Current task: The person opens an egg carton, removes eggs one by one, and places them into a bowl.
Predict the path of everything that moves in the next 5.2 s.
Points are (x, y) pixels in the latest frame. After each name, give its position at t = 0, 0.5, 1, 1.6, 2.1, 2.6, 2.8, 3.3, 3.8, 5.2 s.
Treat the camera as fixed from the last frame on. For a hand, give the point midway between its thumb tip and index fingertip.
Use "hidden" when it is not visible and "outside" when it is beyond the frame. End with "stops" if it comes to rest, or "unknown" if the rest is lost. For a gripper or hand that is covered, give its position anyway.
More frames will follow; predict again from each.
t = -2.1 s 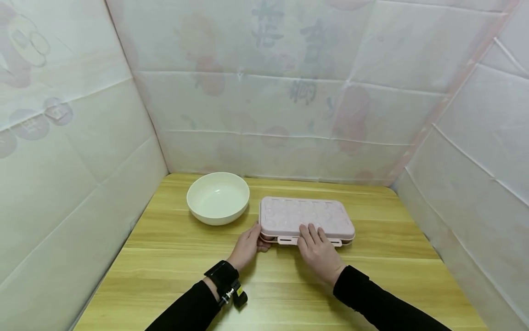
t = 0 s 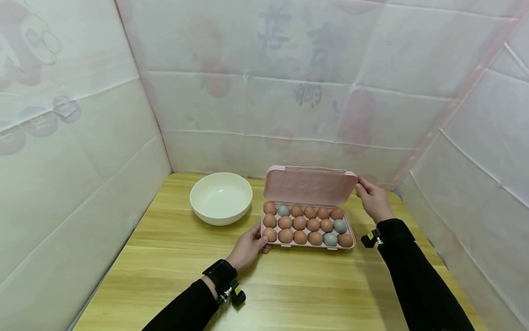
right hand: (357, 180) (355, 180) (352, 179) (356, 182) (358, 187) (355, 191) (352, 188) (345, 187) (345, 188) (350, 191)

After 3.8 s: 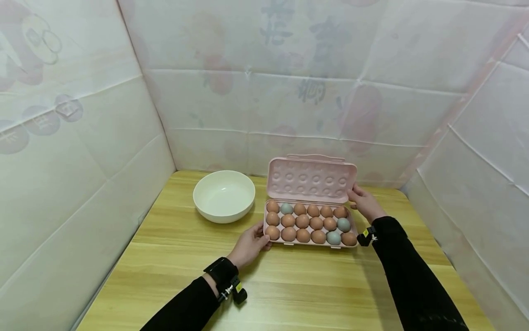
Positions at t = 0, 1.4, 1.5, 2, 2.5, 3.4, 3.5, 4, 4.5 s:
brown egg: (274, 233) (274, 233) (274, 233) (274, 233) (274, 233) (274, 231) (274, 232) (275, 230) (242, 193)
left hand: (264, 231) (262, 231) (262, 231) (249, 236) (253, 245) (273, 233) (274, 234) (272, 231) (240, 194)
right hand: (349, 187) (355, 189) (355, 190) (365, 197) (323, 234) (308, 247) stops

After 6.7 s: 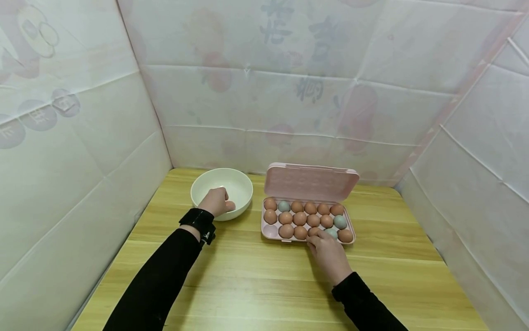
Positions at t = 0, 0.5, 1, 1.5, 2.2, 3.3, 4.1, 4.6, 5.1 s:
brown egg: (269, 216) (269, 216) (269, 216) (271, 216) (274, 217) (257, 191) (219, 193) (219, 198) (220, 203)
left hand: (224, 205) (224, 205) (245, 196) (270, 216) (269, 215) (255, 193) (212, 193) (211, 198) (213, 206)
right hand: (305, 246) (304, 246) (305, 246) (307, 245) (360, 235) (351, 238) stops

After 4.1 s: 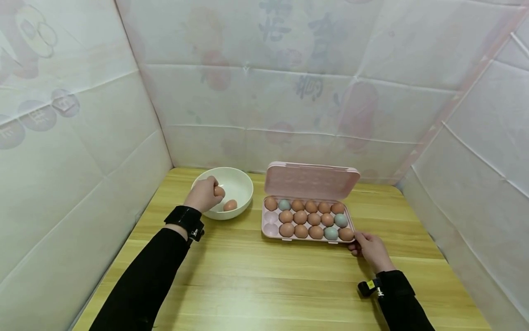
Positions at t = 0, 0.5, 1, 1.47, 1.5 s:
brown egg: (219, 192) (219, 197) (220, 202) stops
left hand: (212, 192) (211, 197) (213, 206) stops

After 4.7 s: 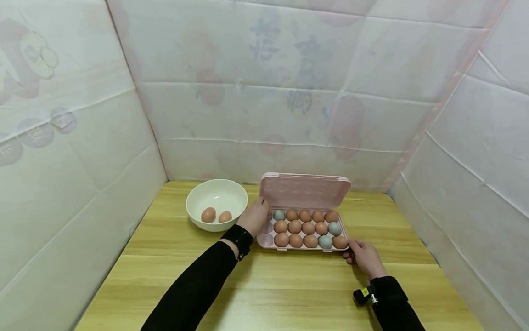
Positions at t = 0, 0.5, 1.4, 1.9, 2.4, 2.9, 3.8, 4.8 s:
brown egg: (269, 215) (261, 218) (211, 212) hidden hidden hidden (204, 205) (204, 205)
left hand: (265, 212) (259, 221) (205, 211) (210, 217) (209, 220) (212, 219) (282, 237) (285, 240)

